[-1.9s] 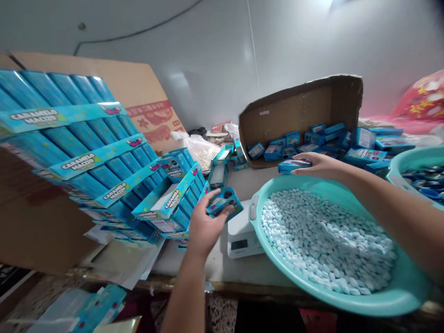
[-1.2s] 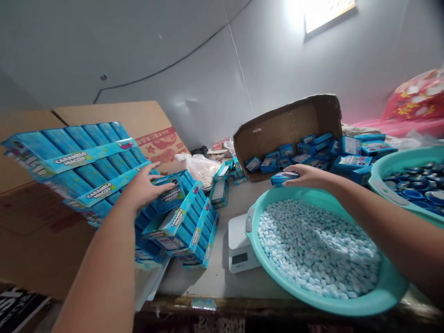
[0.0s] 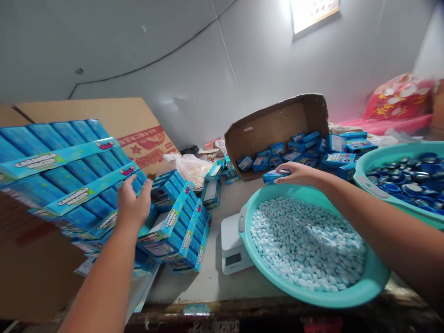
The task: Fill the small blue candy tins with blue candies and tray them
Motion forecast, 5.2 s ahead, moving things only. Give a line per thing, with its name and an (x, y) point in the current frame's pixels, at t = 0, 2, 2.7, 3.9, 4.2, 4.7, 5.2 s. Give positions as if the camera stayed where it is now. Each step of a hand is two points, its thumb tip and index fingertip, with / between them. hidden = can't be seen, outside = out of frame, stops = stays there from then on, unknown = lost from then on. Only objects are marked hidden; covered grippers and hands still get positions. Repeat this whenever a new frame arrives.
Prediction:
small blue candy tin: (275, 176) (249, 188) (253, 200) (273, 205) (272, 206) (274, 209) (271, 210)
handful of pale blue candies: hidden hidden (280, 212) (282, 187) (277, 194) (271, 194) (268, 207)
left hand: (160, 186)/(148, 178) (231, 185)/(240, 177) (264, 216)/(251, 176) (288, 221)/(277, 191) (289, 222)/(276, 189) (288, 220)/(279, 190) (285, 219)/(275, 195)
right hand: (275, 182)/(274, 174) (269, 209)/(272, 226) (274, 197)/(271, 205) (279, 167)/(278, 172) (271, 173)/(273, 179) (269, 167)/(269, 181) (271, 169)/(261, 183)

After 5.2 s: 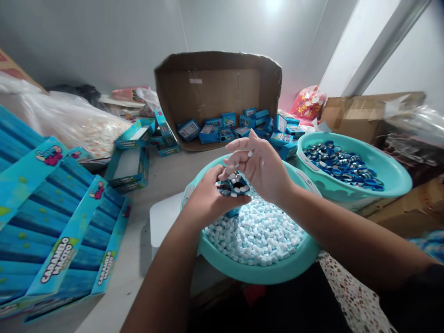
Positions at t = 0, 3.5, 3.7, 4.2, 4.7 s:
small blue candy tin: (232, 188) (218, 180) (223, 182) (227, 182) (227, 190)
handful of pale blue candies: hidden hidden (243, 211) (258, 168) (227, 163)
left hand: (250, 197)/(237, 169) (234, 189)/(208, 151) (236, 194)/(216, 155) (240, 196)/(220, 158) (241, 198)/(233, 177)
right hand: (249, 126)/(228, 149) (236, 226)/(234, 208) (236, 232)/(238, 214) (243, 183)/(246, 178) (209, 151)/(220, 153)

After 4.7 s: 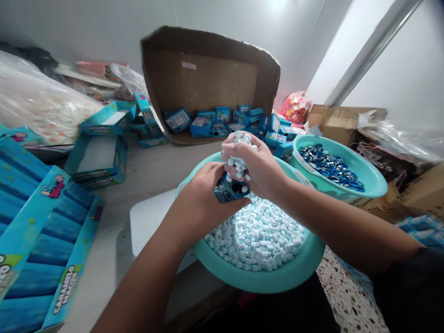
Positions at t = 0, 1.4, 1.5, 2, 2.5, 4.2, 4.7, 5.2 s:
small blue candy tin: (231, 190) (229, 188) (230, 187) (228, 180) (231, 182) (152, 210) (135, 207) (135, 207)
handful of pale blue candies: (239, 159) (242, 169) (241, 183) hidden hidden hidden hidden hidden
left hand: (246, 198)/(237, 175) (247, 196)/(242, 173) (247, 197)/(240, 180) (245, 198)/(225, 165) (247, 198)/(228, 163) (175, 232)/(110, 216) (170, 227)/(130, 212) (141, 249)/(65, 256)
right hand: (220, 144)/(230, 148) (243, 134)/(245, 167) (251, 125)/(251, 164) (241, 186)/(237, 189) (235, 189)/(228, 173) (212, 187)/(215, 193) (232, 149)/(235, 150) unknown

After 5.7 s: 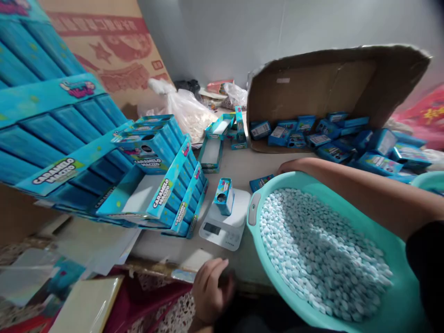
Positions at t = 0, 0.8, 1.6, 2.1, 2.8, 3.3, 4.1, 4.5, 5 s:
small blue candy tin: (224, 196) (224, 196) (224, 196) (227, 189) (277, 189) (286, 192) (281, 198) (244, 190) (224, 193)
left hand: (226, 270)/(227, 263) (223, 239)/(193, 228) (205, 244)/(195, 232) (233, 200)/(224, 186) (272, 209)/(295, 210) (282, 214)/(298, 206) (275, 211)/(293, 210) (238, 204)/(235, 185) (223, 202)/(209, 186)
right hand: (273, 181)/(277, 180) (256, 179)/(255, 176) (259, 187)/(261, 183) (272, 159)/(266, 161) (291, 188)/(280, 192) unknown

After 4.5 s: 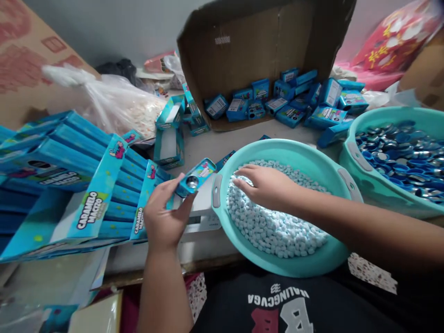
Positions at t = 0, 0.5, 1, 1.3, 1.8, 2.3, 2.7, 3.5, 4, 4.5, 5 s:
small blue candy tin: (196, 178) (184, 186) stops
single pale blue candy: hidden hidden hidden hidden hidden hidden hidden hidden (242, 200) (155, 182) hidden
left hand: (195, 193)/(186, 175) (183, 195)/(169, 182) (171, 193)/(162, 179) (182, 191)/(164, 174) (175, 190)/(157, 180) (245, 214)/(246, 219) (252, 214)/(254, 219) (258, 214)/(261, 218) (234, 204)/(242, 195) (156, 183)/(158, 179) (202, 187)/(182, 166)
right hand: (230, 183)/(232, 183) (231, 182)/(230, 179) (232, 183)/(233, 181) (232, 179)/(235, 181) (245, 197)/(238, 196) (249, 188)/(249, 191) (207, 178)/(212, 183) unknown

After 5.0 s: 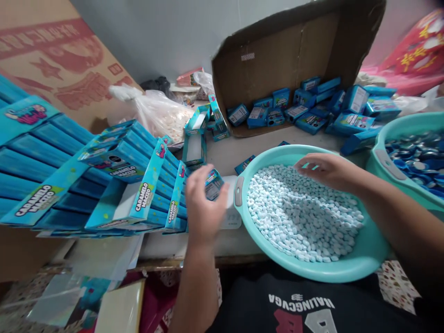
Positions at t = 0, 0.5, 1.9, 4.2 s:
small blue candy tin: (213, 184) (228, 173) (211, 185) (215, 166)
left hand: (229, 185)/(214, 165) (230, 184)/(237, 167) (189, 204)/(182, 182) (217, 164)/(215, 155)
right hand: (299, 170)/(295, 171) (295, 175)/(292, 175) (295, 176)/(294, 178) (298, 186)/(292, 188)

